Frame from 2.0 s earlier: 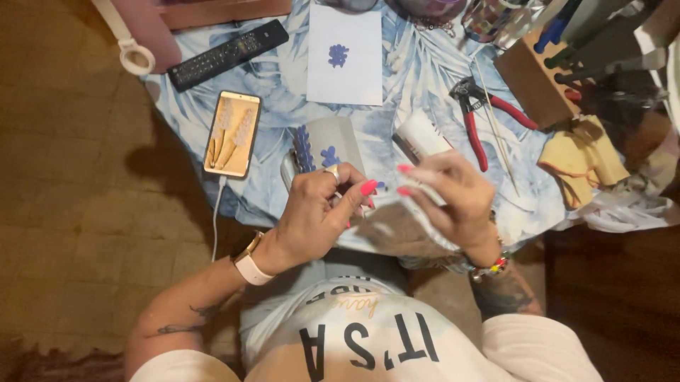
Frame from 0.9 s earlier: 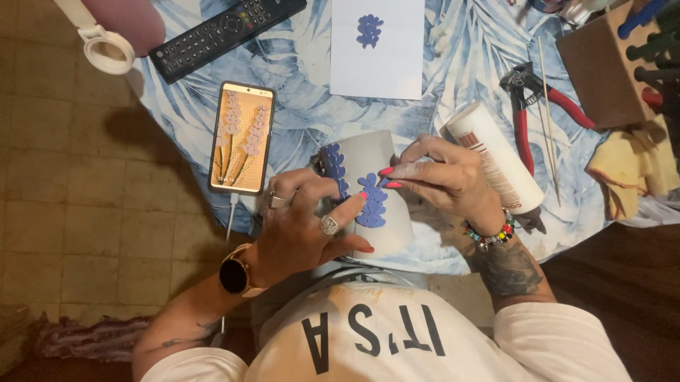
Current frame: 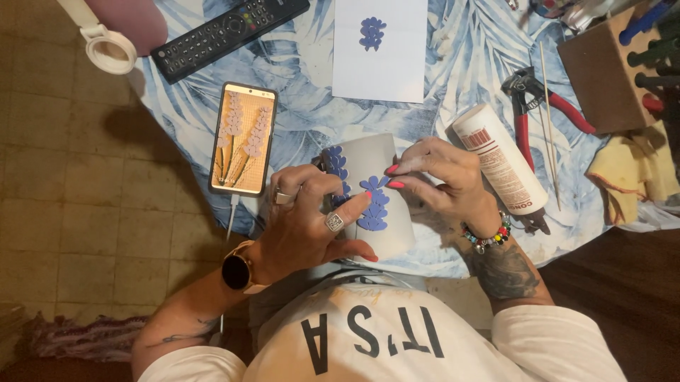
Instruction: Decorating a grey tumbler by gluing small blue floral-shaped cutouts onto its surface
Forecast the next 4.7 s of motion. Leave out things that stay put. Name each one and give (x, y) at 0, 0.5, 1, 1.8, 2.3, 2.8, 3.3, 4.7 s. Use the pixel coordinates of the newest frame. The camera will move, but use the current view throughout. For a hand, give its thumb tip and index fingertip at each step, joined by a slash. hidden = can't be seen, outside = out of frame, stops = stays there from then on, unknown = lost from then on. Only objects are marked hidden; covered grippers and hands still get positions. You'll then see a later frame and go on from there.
left hand: (378, 259)/(366, 199) (379, 261)/(365, 199) (381, 263)/(375, 198) (383, 259)/(374, 196) (380, 262)/(373, 197) (353, 258)/(335, 196) (359, 256)/(341, 192) (347, 257)/(331, 191)
right hand: (391, 181)/(390, 173) (390, 180)/(388, 178) (391, 180)/(387, 178) (390, 181)/(387, 179) (393, 182)/(388, 174) (409, 200)/(396, 189) (395, 198)/(380, 190) (504, 151)/(489, 145)

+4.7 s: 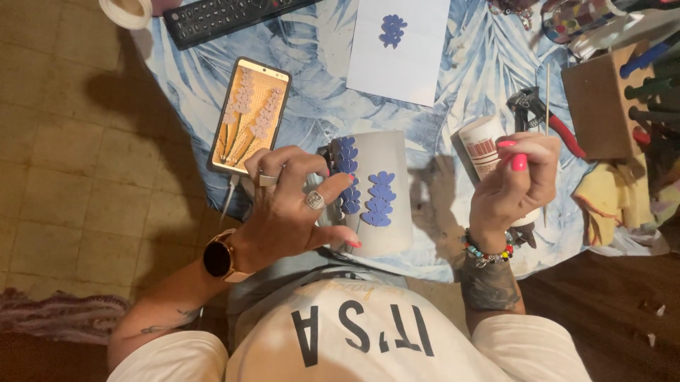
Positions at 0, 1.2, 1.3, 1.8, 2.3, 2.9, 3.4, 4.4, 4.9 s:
small blue petal cutout: hidden hidden hidden (384, 32) (383, 35) (383, 36) (434, 103) (514, 331) (513, 328)
left hand: (359, 248)/(348, 180) (340, 183)/(336, 153) (336, 173)/(334, 145) (325, 153)/(324, 131) (328, 152)/(325, 131) (332, 152)/(329, 130) (372, 167)/(379, 142) (504, 333)/(510, 319) (503, 326)/(507, 316)
right hand: (520, 161)/(504, 154) (432, 63)/(425, 54) (414, 58)/(407, 43) (392, 48)/(388, 33) (388, 48)/(385, 35) (385, 47)/(387, 37) (437, 101)/(442, 97) (510, 327)/(516, 329) (511, 329)/(511, 322)

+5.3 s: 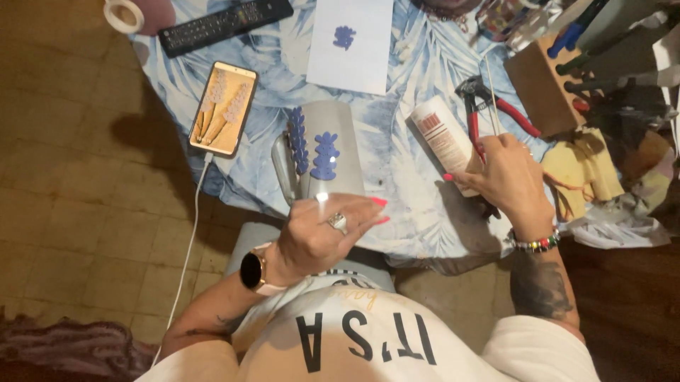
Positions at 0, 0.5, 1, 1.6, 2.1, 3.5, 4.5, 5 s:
white glue bottle with black nozzle: (447, 145) (550, 74) (416, 27) (400, 1) (394, 9) (389, 13) (400, 25) (399, 24)
small blue petal cutout: (395, 229) (355, 219) (317, 210) (302, 201) (295, 200) (279, 203) stops
left hand: (381, 217)/(382, 214) (358, 214)/(351, 209) (320, 212)/(303, 205) (312, 208)/(296, 194) (303, 203)/(290, 192) (287, 206)/(274, 197) stops
right hand: (457, 175)/(485, 145) (497, 130)/(501, 126) (379, 58)/(384, 26) (337, 53)/(364, 9) (317, 62)/(354, 3) (302, 93)/(342, 18) (311, 97)/(356, 26) (311, 94)/(353, 26)

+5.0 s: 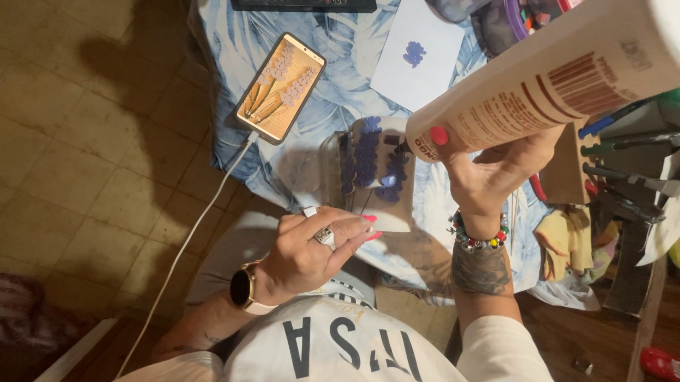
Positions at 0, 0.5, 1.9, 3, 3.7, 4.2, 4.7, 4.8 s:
white glue bottle with black nozzle: (533, 83) (534, 84) (536, 107) (554, 90) (544, 85) (541, 88) (529, 81) (525, 91)
right hand: (443, 127)/(541, 86) (445, 127)/(540, 88) (447, 133)/(557, 102) (497, 117)/(577, 86) (469, 122)/(569, 77) (461, 122)/(561, 83) (435, 135)/(540, 102) (426, 145)/(538, 136)

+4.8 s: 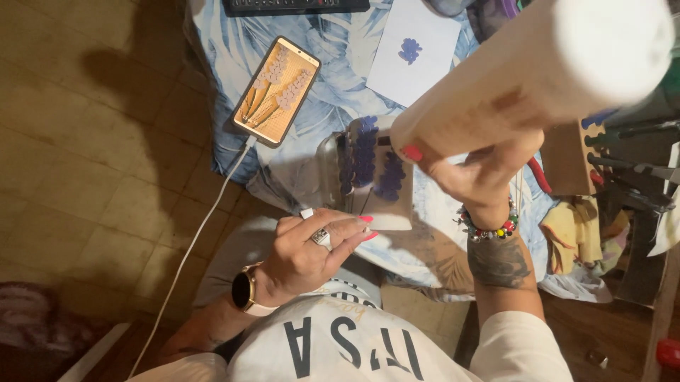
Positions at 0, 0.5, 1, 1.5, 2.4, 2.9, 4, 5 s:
white glue bottle with black nozzle: (515, 83) (538, 75) (518, 62) (506, 61) (485, 69) (521, 71) (525, 73) (543, 79)
right hand: (421, 141)/(529, 128) (444, 126)/(531, 76) (495, 80)/(509, 58) (493, 71)/(481, 61) (484, 68)/(465, 61) (507, 82)/(494, 66) (501, 87)/(515, 68) (521, 92)/(535, 71)

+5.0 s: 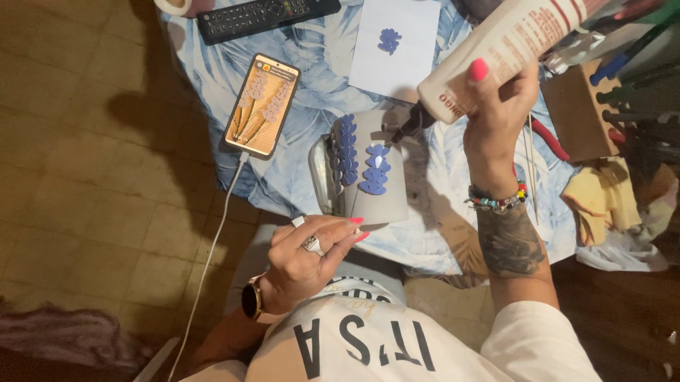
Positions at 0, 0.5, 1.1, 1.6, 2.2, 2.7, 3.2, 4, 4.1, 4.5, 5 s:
white glue bottle with black nozzle: (499, 51) (530, 83) (517, 183) (561, 183) (532, 209) (593, 180) (580, 192) (674, 271) stops
small blue petal cutout: (358, 230) (393, 248) hidden hidden hidden hidden hidden hidden hidden hidden hidden
left hand: (363, 233)/(352, 227) (399, 251)/(387, 247) (444, 307)/(442, 307) (442, 311)/(442, 310) (441, 321)/(439, 320) (468, 317)/(462, 314) (432, 278)/(436, 276) (404, 205)/(411, 211) (404, 205)/(413, 212) (415, 218)/(424, 237) (415, 223)/(421, 240)
right hand: (475, 69)/(494, 43) (563, 77)/(517, 74) (514, 203)/(530, 182) (588, 209)/(587, 171) (544, 194)/(535, 182) (577, 214)/(612, 205) (546, 208)/(587, 199) (438, 233)/(445, 225) (439, 232)/(441, 233) (451, 244)/(450, 251) (451, 255)/(459, 257)

